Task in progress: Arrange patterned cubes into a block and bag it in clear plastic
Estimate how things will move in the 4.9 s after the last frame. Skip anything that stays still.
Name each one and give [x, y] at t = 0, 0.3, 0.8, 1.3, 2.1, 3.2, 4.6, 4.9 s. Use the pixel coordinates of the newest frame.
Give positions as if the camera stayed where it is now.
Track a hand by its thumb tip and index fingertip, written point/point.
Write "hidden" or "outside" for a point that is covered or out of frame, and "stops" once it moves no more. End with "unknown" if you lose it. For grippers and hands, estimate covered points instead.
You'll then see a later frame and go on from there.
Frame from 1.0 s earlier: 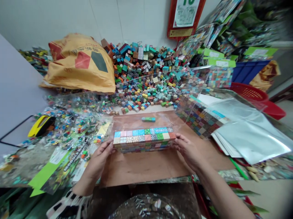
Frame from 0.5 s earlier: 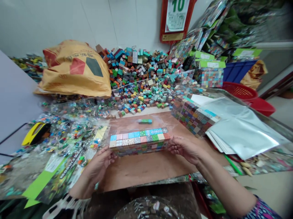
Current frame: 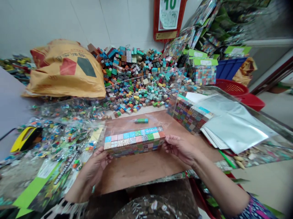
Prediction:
right hand: [164, 139]/[167, 142] [161, 139]/[164, 139] [162, 138]/[163, 136] [162, 137]/[162, 137] [162, 138]/[164, 138] stops

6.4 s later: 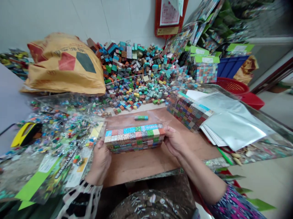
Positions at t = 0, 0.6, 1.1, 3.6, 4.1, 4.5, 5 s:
clear plastic bag: [134, 114] [134, 114] [134, 114] [136, 128] stops
left hand: [114, 138]/[112, 135] [113, 139]/[113, 135] [112, 145]/[110, 145] unknown
right hand: [159, 131]/[164, 134] [159, 133]/[162, 135] [162, 135]/[165, 140] [158, 135]/[159, 134] [158, 134]/[158, 131] [157, 133]/[157, 133] [158, 135]/[162, 136]

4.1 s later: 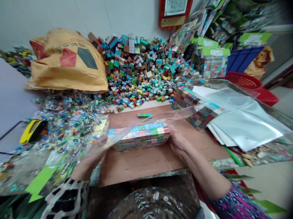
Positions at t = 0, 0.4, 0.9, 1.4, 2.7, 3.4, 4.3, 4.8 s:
right hand: [162, 133]/[162, 130] [161, 131]/[161, 131] [162, 133]/[166, 134] unknown

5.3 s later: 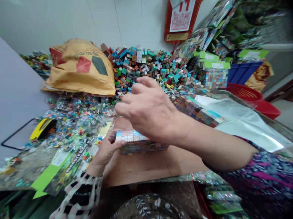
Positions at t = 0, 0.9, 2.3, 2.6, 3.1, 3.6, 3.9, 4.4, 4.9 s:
clear plastic bag: [137, 134] [139, 124] [141, 121] [143, 121] stops
left hand: [126, 140]/[123, 132] [126, 142]/[124, 133] [126, 141]/[125, 133] [127, 141]/[126, 131] [128, 142]/[124, 134] [127, 142]/[125, 133] [126, 140]/[126, 130] [129, 139]/[129, 128] [123, 148]/[123, 141]
right hand: [118, 112]/[127, 122] [133, 105]/[137, 100] [146, 104]/[159, 104] [172, 107]/[168, 74] [172, 123]/[175, 130] [168, 139]/[166, 125] [168, 143]/[169, 129] [176, 136]/[174, 130] [171, 141]/[171, 141]

